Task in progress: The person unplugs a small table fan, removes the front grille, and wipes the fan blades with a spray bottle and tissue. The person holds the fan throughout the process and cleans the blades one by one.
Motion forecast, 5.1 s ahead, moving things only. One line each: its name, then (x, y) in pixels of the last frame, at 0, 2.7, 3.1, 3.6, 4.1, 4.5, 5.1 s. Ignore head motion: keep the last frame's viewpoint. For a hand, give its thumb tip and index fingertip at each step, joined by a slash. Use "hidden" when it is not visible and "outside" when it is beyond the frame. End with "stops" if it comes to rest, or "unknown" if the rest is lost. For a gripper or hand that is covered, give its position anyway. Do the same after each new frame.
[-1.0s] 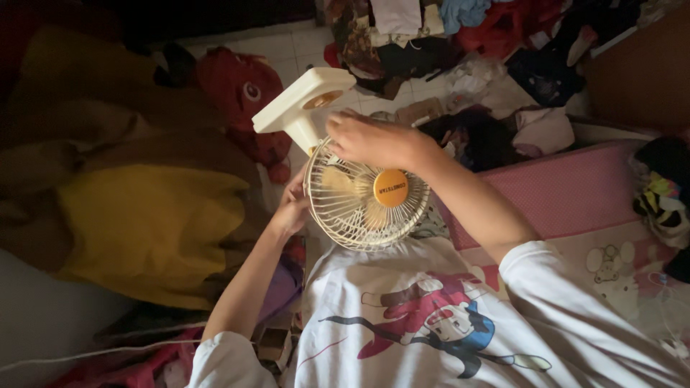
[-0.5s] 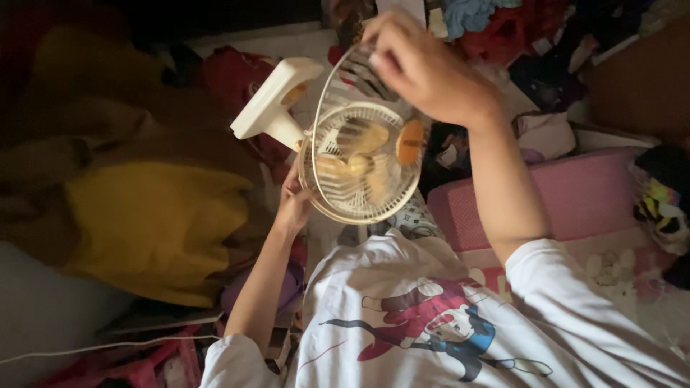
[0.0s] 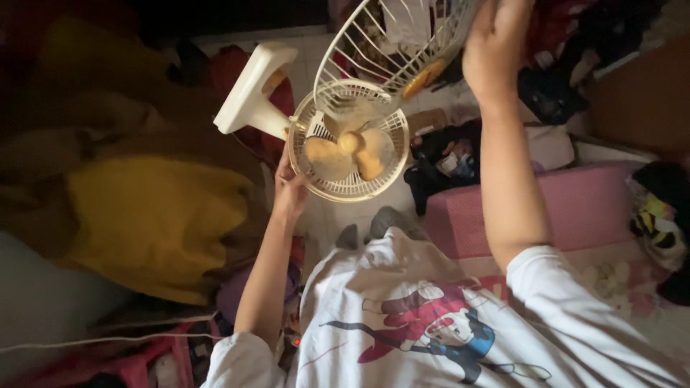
small cream table fan: (326, 135) (320, 112) (318, 111) (301, 117) (281, 94) (272, 88) (273, 90)
round wire front grille: (397, 52) (420, 62) (428, 62) (441, 93) (378, 139) (361, 148) (349, 169)
left hand: (313, 180)/(295, 135) (311, 157)/(289, 117) (310, 157)/(288, 117) (299, 163)/(274, 127) (279, 141)/(254, 109) (270, 137)/(246, 107) (266, 135)/(244, 104)
right hand: outside (438, 30)/(455, 24) (442, 65)/(464, 46) (445, 133)/(446, 133) (384, 166)/(381, 165) (359, 167)/(355, 170) (358, 170)/(352, 171)

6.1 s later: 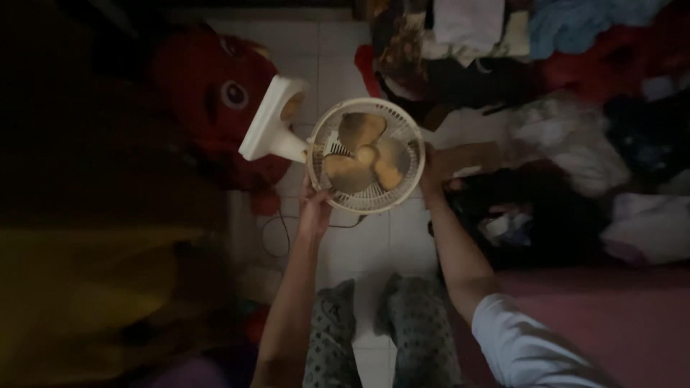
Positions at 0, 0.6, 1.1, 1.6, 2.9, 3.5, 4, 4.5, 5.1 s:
small cream table fan: (345, 151) (371, 149) (403, 156) (404, 174) (409, 208) (543, 282) (656, 367) outside outside
left hand: (332, 192)/(317, 160) (360, 192)/(343, 153) (378, 202)/(367, 160) (348, 180)/(365, 172) (376, 222)/(388, 199) (500, 279)/(522, 261) (605, 342)/(625, 335) (674, 387)/outside (653, 368)/(672, 356)
right hand: (417, 150)/(418, 141) (454, 125)/(436, 120) (486, 137)/(470, 124) (498, 167)/(479, 151) (507, 202)/(489, 180) (659, 330)/(650, 308) outside outside outside

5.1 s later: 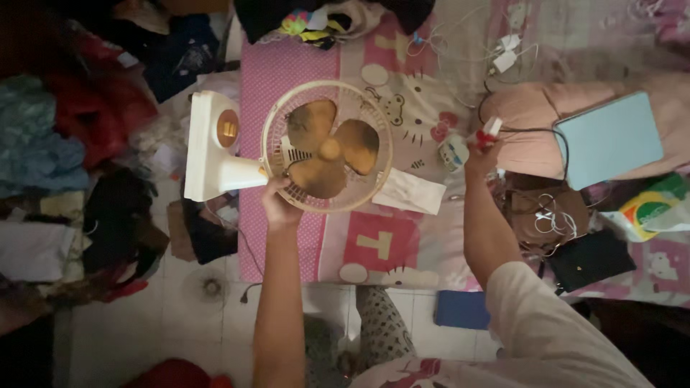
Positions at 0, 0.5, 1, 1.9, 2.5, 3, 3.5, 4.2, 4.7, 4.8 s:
small cream table fan: (302, 151) (203, 198) (93, 252) (51, 295) (51, 295) (58, 291) (53, 294) (57, 293) (62, 288) (64, 285)
spray bottle with red and white trigger: (466, 147) (378, 119) (227, 158) (177, 242) (161, 257) (146, 266) (186, 263) (180, 255) (230, 193) (255, 182)
left hand: (286, 180)/(290, 158) (200, 227)/(193, 202) (99, 283)/(89, 265) (67, 322)/(57, 313) (67, 322)/(56, 309) (72, 317)/(69, 310) (66, 321)/(54, 307) (69, 320)/(59, 307) (77, 316)/(66, 305) (81, 316)/(72, 304)
right hand: (471, 136)/(497, 127) (370, 121)/(385, 106) (194, 156)/(199, 138) (145, 248)/(112, 244) (133, 263)/(105, 260) (109, 274)/(84, 271) (162, 268)/(134, 260) (168, 246)/(138, 240) (225, 174)/(225, 143) (249, 156)/(250, 127)

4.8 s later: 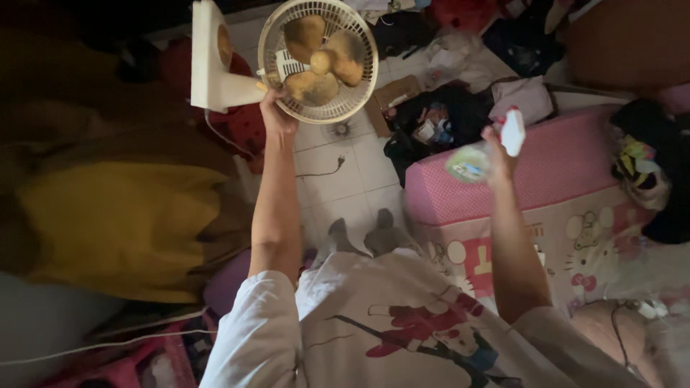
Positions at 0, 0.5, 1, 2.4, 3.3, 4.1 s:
small cream table fan: (295, 65) (310, 66) (343, 77) (364, 85) (344, 55) (312, 71)
spray bottle with red and white trigger: (483, 153) (477, 188) (445, 184) (515, 194) stops
white tissue: (539, 260) (539, 260) (539, 260) (505, 268) (503, 117) (447, 54)
left hand: (281, 93)/(283, 81) (294, 93)/(297, 79) (320, 100)/(328, 84) (339, 107)/(352, 91) (325, 87)/(330, 64) (305, 104)/(304, 92)
right hand: (486, 127)/(511, 110) (488, 154)/(502, 153) (474, 166)/(475, 172) (514, 268)/(517, 275) (511, 102)/(505, 97) (437, 36)/(407, 40)

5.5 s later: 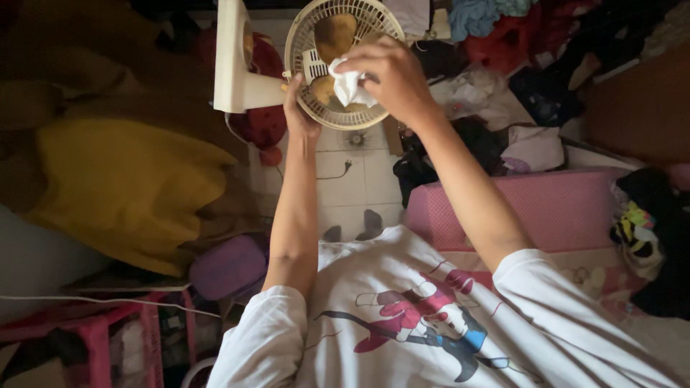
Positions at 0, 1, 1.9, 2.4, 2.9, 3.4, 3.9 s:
small cream table fan: (321, 67) (319, 63) (323, 62) (320, 59) (327, 56) stops
white tissue: (351, 84) (337, 110) (325, 94) (343, 65) (359, 86) (355, 97) (336, 88)
left hand: (298, 77)/(311, 66) (293, 76)/(304, 66) (300, 80)/(310, 72) (309, 81)/(310, 68) (314, 87)/(321, 76) (314, 89)/(320, 85) (313, 88)/(317, 78)
right hand: (363, 78)/(341, 70) (338, 98)/(328, 103) (333, 86)/(317, 70) (342, 59)/(344, 35) (362, 84)/(364, 60) (357, 94)/(358, 76) (346, 76)/(332, 71)

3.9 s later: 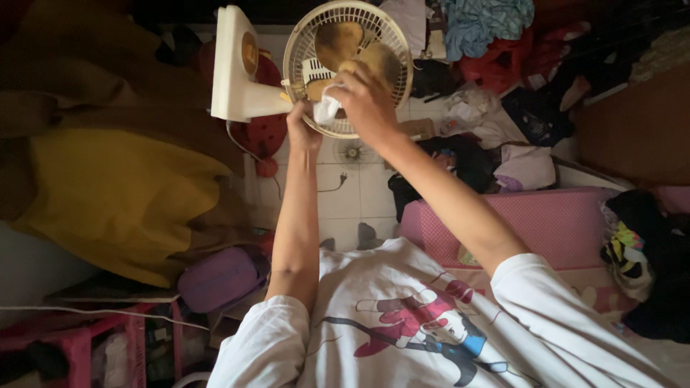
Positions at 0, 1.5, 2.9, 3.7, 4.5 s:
white tissue: (329, 106) (343, 86) (336, 120) (346, 87) (369, 74)
right hand: (340, 95)/(326, 90) (349, 94)/(333, 90) (344, 118)/(333, 119) (354, 92)/(342, 83) (380, 83)/(369, 72)

